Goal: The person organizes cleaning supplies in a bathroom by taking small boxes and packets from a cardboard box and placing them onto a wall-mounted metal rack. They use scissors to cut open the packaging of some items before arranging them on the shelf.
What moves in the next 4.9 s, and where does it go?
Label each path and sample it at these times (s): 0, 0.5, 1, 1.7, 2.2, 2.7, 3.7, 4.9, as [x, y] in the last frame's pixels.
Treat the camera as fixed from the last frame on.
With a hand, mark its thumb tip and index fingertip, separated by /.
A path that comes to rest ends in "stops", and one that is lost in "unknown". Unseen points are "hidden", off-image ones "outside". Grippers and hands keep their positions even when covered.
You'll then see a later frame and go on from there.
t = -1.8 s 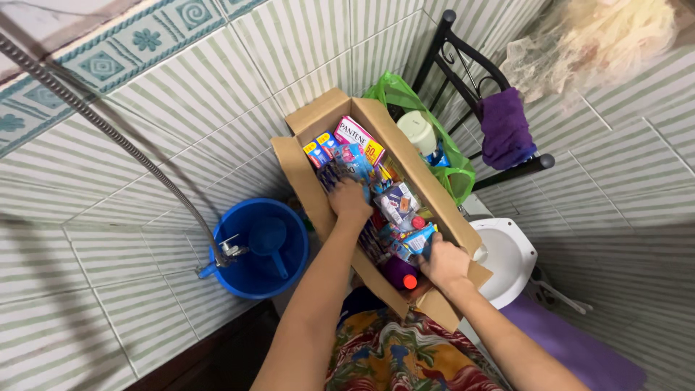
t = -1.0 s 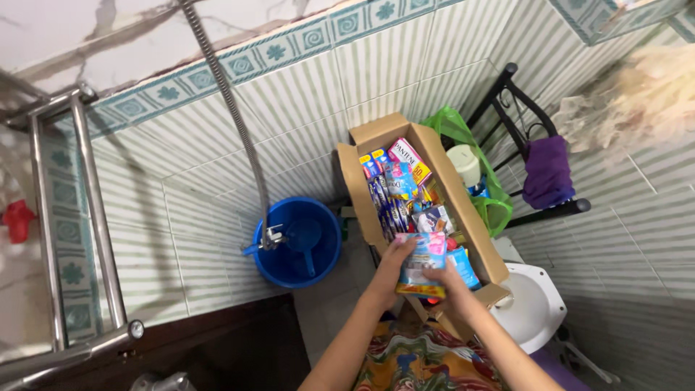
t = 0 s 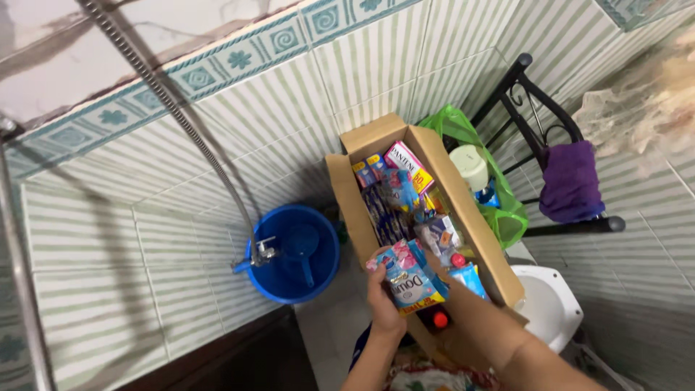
bunch of blue Downy sachets: [408, 277] [408, 261] [421, 262] [436, 261] [454, 264] [468, 266] [443, 243] [464, 263]
red-handled scissors: hidden hidden [473, 293] [540, 383] outside [555, 389] [448, 279] hidden
left hand: [380, 264]/[389, 248] [374, 254]/[387, 241] [380, 244]/[406, 228] [364, 223]/[437, 200] [389, 216]/[454, 207] [407, 214]/[464, 215] [392, 211]/[419, 195] [471, 245]/[441, 219]
right hand: [405, 250]/[400, 250] [421, 245]/[426, 235] [481, 315]/[485, 308] outside outside outside [453, 290]/[456, 291] [503, 267]/[496, 256]

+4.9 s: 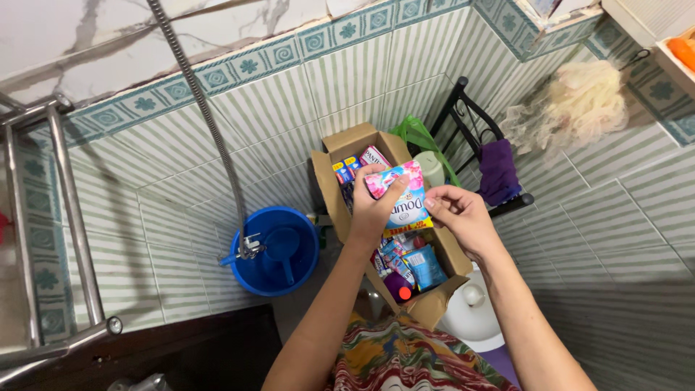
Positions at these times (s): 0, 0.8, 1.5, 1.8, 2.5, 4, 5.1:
bunch of blue Downy sachets: [402, 200] [399, 206] [422, 207] [396, 197] [374, 182] [373, 176] [381, 178]
left hand: [403, 181]/[386, 169] [394, 185]/[389, 173] [418, 188]/[411, 176] [392, 185]/[392, 177] [347, 172]/[368, 164] [343, 160]/[357, 145] [352, 166]/[362, 151]
right hand: [428, 203]/[424, 199] [422, 218]/[419, 208] [430, 208]/[425, 196] [448, 195]/[433, 191] [370, 258]/[363, 252] [421, 252]/[408, 272] [432, 255]/[410, 273]

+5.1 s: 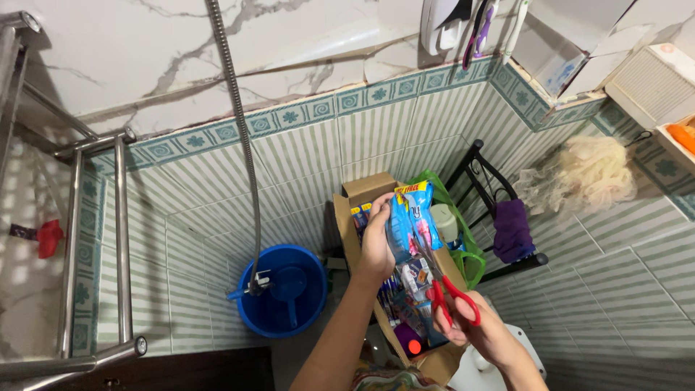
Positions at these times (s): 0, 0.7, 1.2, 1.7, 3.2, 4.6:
bunch of blue Downy sachets: [412, 220] [417, 224] [409, 222] [416, 230] [381, 238] [152, 316]
red-handled scissors: [443, 288] [432, 286] [454, 283] [450, 272] hidden hidden
left hand: [385, 206]/[395, 194] [386, 212]/[396, 196] [379, 211]/[391, 193] [387, 214]/[398, 196] [377, 225]/[361, 200] outside
right hand: [464, 296]/[439, 314] [444, 308]/[452, 327] [471, 301]/[462, 328] [458, 283]/[451, 308] [419, 254]/[413, 237] [204, 256]/[176, 237]

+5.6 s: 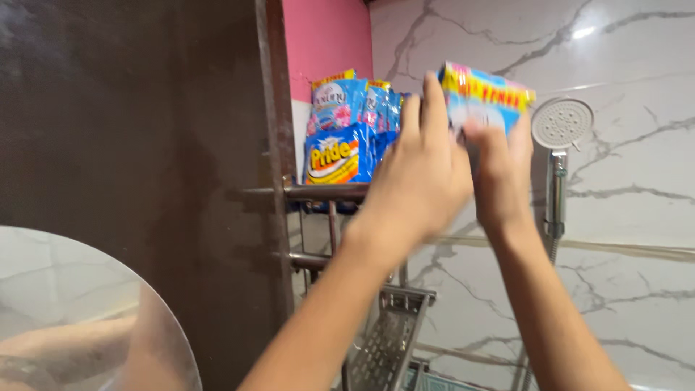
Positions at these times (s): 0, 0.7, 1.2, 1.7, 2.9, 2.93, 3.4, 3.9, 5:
bunch of blue Downy sachets: [483, 103] [445, 41] [443, 74] [422, 68] [393, 88] [394, 88] [388, 97] [388, 97] hidden
left hand: [454, 143]/[423, 77] [439, 42]/[406, 17] [436, 69]/[412, 62] [435, 63]/[404, 64] [421, 73]/[395, 78] [422, 73]/[395, 79] [440, 65]/[404, 64] [522, 110]/[497, 84] outside
right hand: [479, 127]/[486, 91] [437, 39]/[447, 31] [421, 77]/[462, 61] [406, 70]/[428, 53] [393, 98]/[392, 86] [393, 96]/[392, 85] [421, 72]/[422, 66] unknown

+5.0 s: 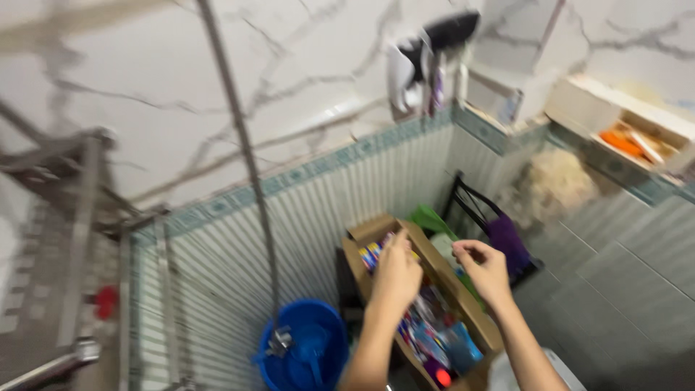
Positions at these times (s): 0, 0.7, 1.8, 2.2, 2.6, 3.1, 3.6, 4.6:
red-handled scissors: hidden hidden hidden [423, 324] [450, 292] [439, 279] [459, 285] [428, 288]
bunch of blue Downy sachets: hidden [394, 275] [396, 284] [398, 271] [425, 297] [417, 285] [389, 263] [405, 260]
left hand: [406, 250]/[404, 231] [410, 316]/[405, 315] [401, 285]/[386, 279] [388, 266]/[394, 265] [410, 284]/[427, 285] [400, 277]/[421, 272] [370, 258]/[389, 245] [382, 251]/[399, 243]
right hand: [458, 250]/[454, 249] [431, 328]/[429, 325] [403, 339]/[406, 337] [434, 332]/[431, 324] [457, 302]/[462, 291] [444, 298]/[444, 287] [475, 287]/[451, 304] [439, 300]/[444, 323]

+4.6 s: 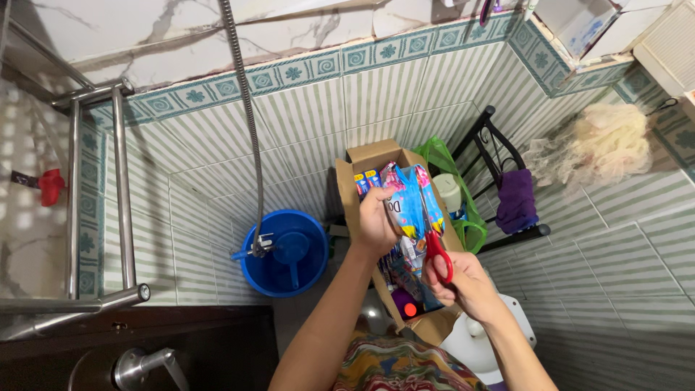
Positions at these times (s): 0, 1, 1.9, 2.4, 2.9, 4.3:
red-handled scissors: [433, 241] [440, 241] [448, 253] [461, 255] [450, 244] [478, 231]
bunch of blue Downy sachets: [413, 201] [416, 198] [420, 201] [404, 193] [418, 202] [445, 207]
left hand: [388, 186]/[411, 179] [390, 187]/[411, 178] [396, 189]/[413, 184] [379, 180]/[403, 168] [393, 188]/[420, 182] [411, 193]/[429, 179]
right hand: [443, 259]/[440, 283] [458, 258]/[448, 287] [465, 272]/[446, 287] [491, 274]/[466, 300] [467, 263]/[454, 286] [473, 229]/[435, 221]

